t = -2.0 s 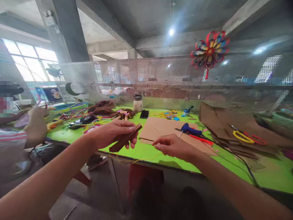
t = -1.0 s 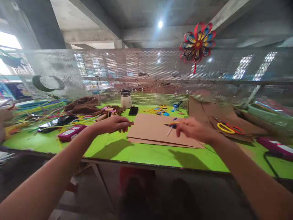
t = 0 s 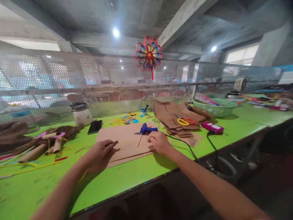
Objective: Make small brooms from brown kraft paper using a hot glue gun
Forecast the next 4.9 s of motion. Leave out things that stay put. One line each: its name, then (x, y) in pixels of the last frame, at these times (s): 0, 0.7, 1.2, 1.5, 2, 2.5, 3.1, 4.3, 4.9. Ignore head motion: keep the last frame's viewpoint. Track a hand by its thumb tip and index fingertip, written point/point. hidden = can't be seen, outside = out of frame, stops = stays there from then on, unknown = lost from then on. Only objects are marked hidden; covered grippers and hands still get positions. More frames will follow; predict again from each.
folded brown paper strip: (110, 145) (111, 146) (111, 141) (110, 141) (113, 147) (115, 152) (119, 151) stops
thin yellow string: (131, 146) (129, 146) (128, 143) (125, 147) (131, 152) (131, 151) (135, 151) (139, 148) (140, 147)
left hand: (115, 145)/(116, 147) (115, 144)/(116, 147) (114, 140)/(117, 143) (113, 140)/(115, 143) (117, 145)/(117, 151) (119, 151)/(119, 155) (122, 149)/(123, 153) (124, 149)/(123, 151) (123, 149)/(124, 150)
right hand: (151, 138)/(148, 144) (144, 144)/(138, 146) (141, 139)/(138, 133) (127, 143)/(124, 139) (145, 147)/(148, 148) (146, 152)/(141, 152) (176, 126)/(174, 124) (177, 121)/(178, 121) (190, 134)/(189, 135)

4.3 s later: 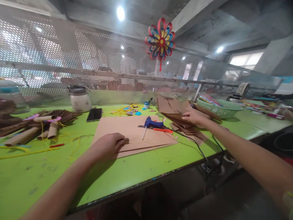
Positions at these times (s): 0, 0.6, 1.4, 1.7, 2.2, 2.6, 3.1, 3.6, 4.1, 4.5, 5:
folded brown paper strip: (123, 142) (122, 140) (121, 140) (122, 140) (106, 128) (111, 130) (112, 127) (106, 136) (115, 139) (121, 145) (127, 164)
thin yellow string: (144, 141) (145, 140) (146, 140) (146, 140) (79, 171) (87, 166) (90, 161) (90, 163) (89, 167) (135, 145) (142, 155)
small kraft paper sheet: hidden hidden (202, 130) (199, 119) (156, 123) (135, 156) (129, 158) (126, 155) (131, 164) (130, 165) (138, 170)
left hand: (129, 141)/(127, 143) (127, 141)/(127, 141) (127, 140)/(127, 141) (127, 140)/(126, 141) (112, 127)/(111, 133) (117, 129)/(115, 137) (116, 128)/(116, 132) (116, 129)/(111, 137) (122, 135)/(120, 143) (126, 146)/(126, 150) (134, 165)/(134, 166)
right hand: (183, 118)/(183, 117) (196, 131)/(194, 132) (204, 129)/(204, 133) (212, 109)/(211, 110) (161, 129)/(156, 130) (128, 194)/(126, 195) (139, 151)/(143, 156) (116, 186)/(122, 177) (150, 172)/(140, 178) (144, 171)/(140, 176) (146, 162)/(139, 148)

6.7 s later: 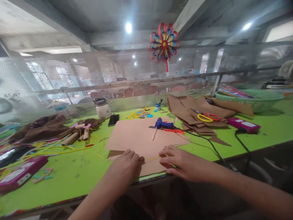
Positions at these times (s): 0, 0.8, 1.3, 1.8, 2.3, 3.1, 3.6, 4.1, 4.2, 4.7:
folded brown paper strip: (139, 161) (140, 151) (138, 150) (139, 150) (139, 151) (137, 155) stops
thin yellow string: (152, 159) (155, 153) (155, 152) (153, 153) (154, 156) hidden hidden hidden hidden (154, 158)
blue hot glue gun: (163, 125) (159, 125) (161, 123) (163, 120) (160, 127) (160, 133) (159, 136) (160, 138) (160, 137) (162, 138)
left hand: (139, 162)/(140, 166) (144, 149)/(144, 154) (142, 149)/(143, 153) (142, 149)/(142, 153) (141, 150)/(142, 152) (140, 152)/(137, 156) stops
right hand: (167, 171)/(164, 169) (162, 127)/(161, 125) (166, 128)/(164, 125) (165, 124)/(165, 123) (165, 132)/(161, 135) (163, 135)/(164, 144) (161, 141)/(162, 146) (164, 142)/(163, 147) (165, 140)/(164, 146) (167, 139)/(165, 149)

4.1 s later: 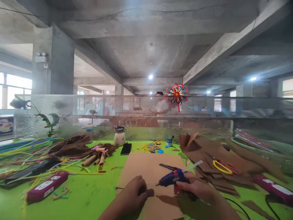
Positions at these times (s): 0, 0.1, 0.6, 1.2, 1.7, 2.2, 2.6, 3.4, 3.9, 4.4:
folded brown paper strip: (147, 193) (148, 193) (150, 193) (151, 197) (152, 199) (148, 207) stops
thin yellow string: hidden hidden (165, 203) (166, 204) (166, 205) (164, 211) (165, 207) outside outside outside
blue hot glue gun: (173, 178) (173, 177) (176, 178) (177, 180) (174, 184) (175, 181) (171, 174) (174, 186) (173, 191) (173, 191)
left hand: (151, 191)/(146, 195) (152, 191)/(146, 195) (152, 191)/(148, 195) (151, 199)/(150, 198) (152, 200)/(151, 199) (148, 207)/(146, 209) (151, 209)/(150, 212) (149, 209)/(153, 205) (148, 212)/(153, 207) (149, 211)/(153, 208)
right hand: (177, 184)/(176, 192) (178, 182)/(177, 191) (180, 181)/(179, 194) (181, 184)/(182, 197) (178, 188)/(178, 201) (179, 186)/(179, 199) (173, 179)/(174, 193) (178, 190)/(179, 202) (177, 197)/(181, 209) (176, 196)/(182, 208)

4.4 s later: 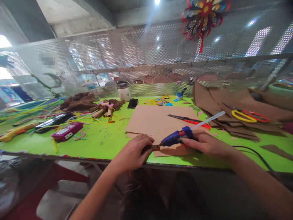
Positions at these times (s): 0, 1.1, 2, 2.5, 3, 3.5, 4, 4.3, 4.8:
thin yellow string: (132, 182) (134, 179) (134, 178) (134, 178) (134, 177) (134, 177) (134, 177) (135, 177) hidden
right hand: (181, 141)/(185, 148) (182, 141)/(180, 146) (179, 140)/(181, 147) (181, 141)/(183, 147) (180, 141)/(183, 147) (179, 140)/(184, 147) (183, 138)/(185, 146) (180, 140)/(185, 148) (179, 141)/(184, 149)

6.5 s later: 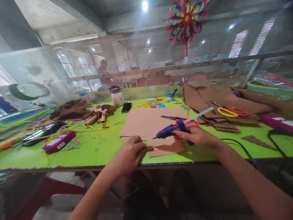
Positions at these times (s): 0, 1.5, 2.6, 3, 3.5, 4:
thin yellow string: hidden (125, 174) (126, 182) (127, 185) (119, 188) (121, 188)
left hand: (147, 149)/(147, 152) (146, 147)/(147, 146) (146, 147)/(149, 147) stops

